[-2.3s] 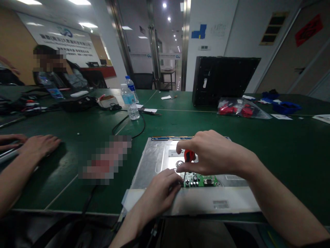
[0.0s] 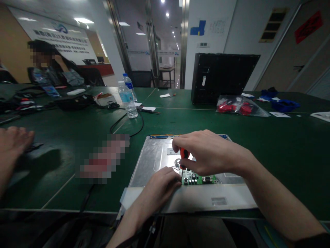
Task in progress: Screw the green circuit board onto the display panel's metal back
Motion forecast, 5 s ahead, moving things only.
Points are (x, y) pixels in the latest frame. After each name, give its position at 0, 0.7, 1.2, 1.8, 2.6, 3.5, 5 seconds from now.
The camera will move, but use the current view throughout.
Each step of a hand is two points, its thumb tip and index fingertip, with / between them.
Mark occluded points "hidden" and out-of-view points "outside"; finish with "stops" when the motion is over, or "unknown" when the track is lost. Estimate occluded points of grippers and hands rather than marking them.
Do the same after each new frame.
right hand: (183, 161)/(178, 156) (176, 169)/(179, 156) (180, 164)/(173, 155) (180, 162)/(181, 157) (183, 161)/(182, 160) (180, 163)/(176, 154) (183, 161)/(182, 160)

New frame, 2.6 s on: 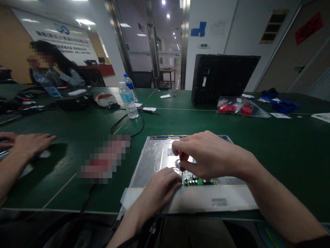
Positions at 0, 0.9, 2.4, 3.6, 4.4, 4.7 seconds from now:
orange and black screwdriver: (184, 158) (183, 157) (184, 157) (187, 156) (206, 147) (197, 156)
right hand: (184, 161)/(182, 160) (181, 163)/(177, 155) (184, 162)/(182, 160) (181, 161)/(182, 155) (198, 153)/(202, 145) (190, 158)/(193, 156)

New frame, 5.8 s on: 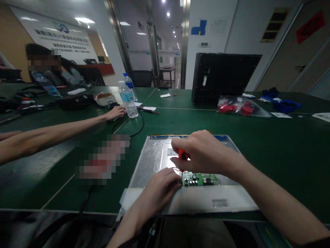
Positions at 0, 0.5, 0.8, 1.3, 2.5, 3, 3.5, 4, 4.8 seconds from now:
orange and black screwdriver: (183, 156) (186, 158) (187, 158) (186, 160) (248, 156) (192, 153) stops
right hand: (174, 159)/(179, 156) (184, 163)/(184, 161) (179, 165)/(186, 159) (181, 166)/(182, 158) (240, 150)/(243, 153) (182, 156)/(190, 156) (179, 157)/(188, 157) stops

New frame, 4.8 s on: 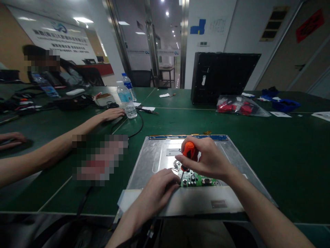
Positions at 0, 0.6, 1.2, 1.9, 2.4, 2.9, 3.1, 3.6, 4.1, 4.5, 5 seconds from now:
orange and black screwdriver: (189, 154) (186, 154) (187, 154) (194, 149) (250, 158) (271, 197) (267, 195) (249, 190) (242, 186) stops
metal-backed display panel: (190, 172) (190, 172) (190, 172) (190, 172) (190, 172) (190, 171) (188, 170) (181, 166) stops
left hand: (176, 184)/(181, 188) (177, 184)/(182, 187) (176, 184)/(180, 188) (176, 184)/(180, 186) (172, 177)/(176, 177) (161, 175)/(158, 161) (160, 174)/(157, 160) (151, 167)/(150, 155) (149, 160)/(148, 156) (161, 148)/(164, 145) (164, 145)/(168, 148)
right hand: (176, 157)/(185, 157) (179, 160)/(173, 150) (177, 156)/(177, 147) (185, 149)/(187, 141) (240, 143)/(237, 140) (253, 180)/(246, 169) (250, 179)/(244, 170) (238, 178)/(231, 165) (230, 175)/(224, 163) stops

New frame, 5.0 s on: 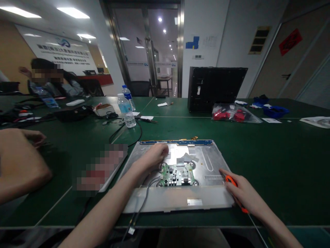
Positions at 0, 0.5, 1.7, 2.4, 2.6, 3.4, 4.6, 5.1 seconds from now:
orange and black screwdriver: (237, 194) (237, 192) (205, 150) (203, 150) (204, 151) (204, 151) (207, 140) (207, 134)
left hand: (163, 154)/(166, 157) (163, 151)/(166, 153) (164, 155)/(167, 156) (189, 160)/(189, 162) (188, 161)/(190, 163) (188, 165)/(194, 166) (188, 163)/(191, 165) (189, 164)/(191, 165)
right hand: (225, 181)/(220, 169) (225, 181)/(219, 170) (199, 140)/(195, 138) (198, 140)/(194, 137) (198, 140)/(194, 137) (198, 140)/(194, 137) (205, 131)/(208, 131) (202, 134)/(208, 125)

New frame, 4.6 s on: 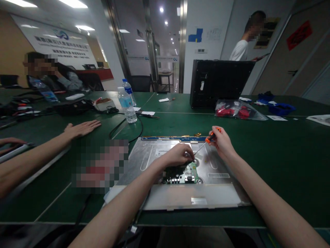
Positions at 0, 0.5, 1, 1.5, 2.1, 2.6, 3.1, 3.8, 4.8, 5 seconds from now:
orange and black screwdriver: (211, 136) (212, 131) (204, 135) (202, 137) (201, 137) (201, 137) (201, 138) (198, 137) (200, 137) (201, 137)
right hand: (210, 128)/(212, 128) (207, 131)/(214, 121) (199, 139)/(202, 124) (197, 140)/(199, 125) (198, 140)/(199, 126) (194, 143)/(198, 127) (194, 143)/(198, 126) (198, 142)/(196, 125) (199, 140)/(197, 126) (197, 140)/(197, 128)

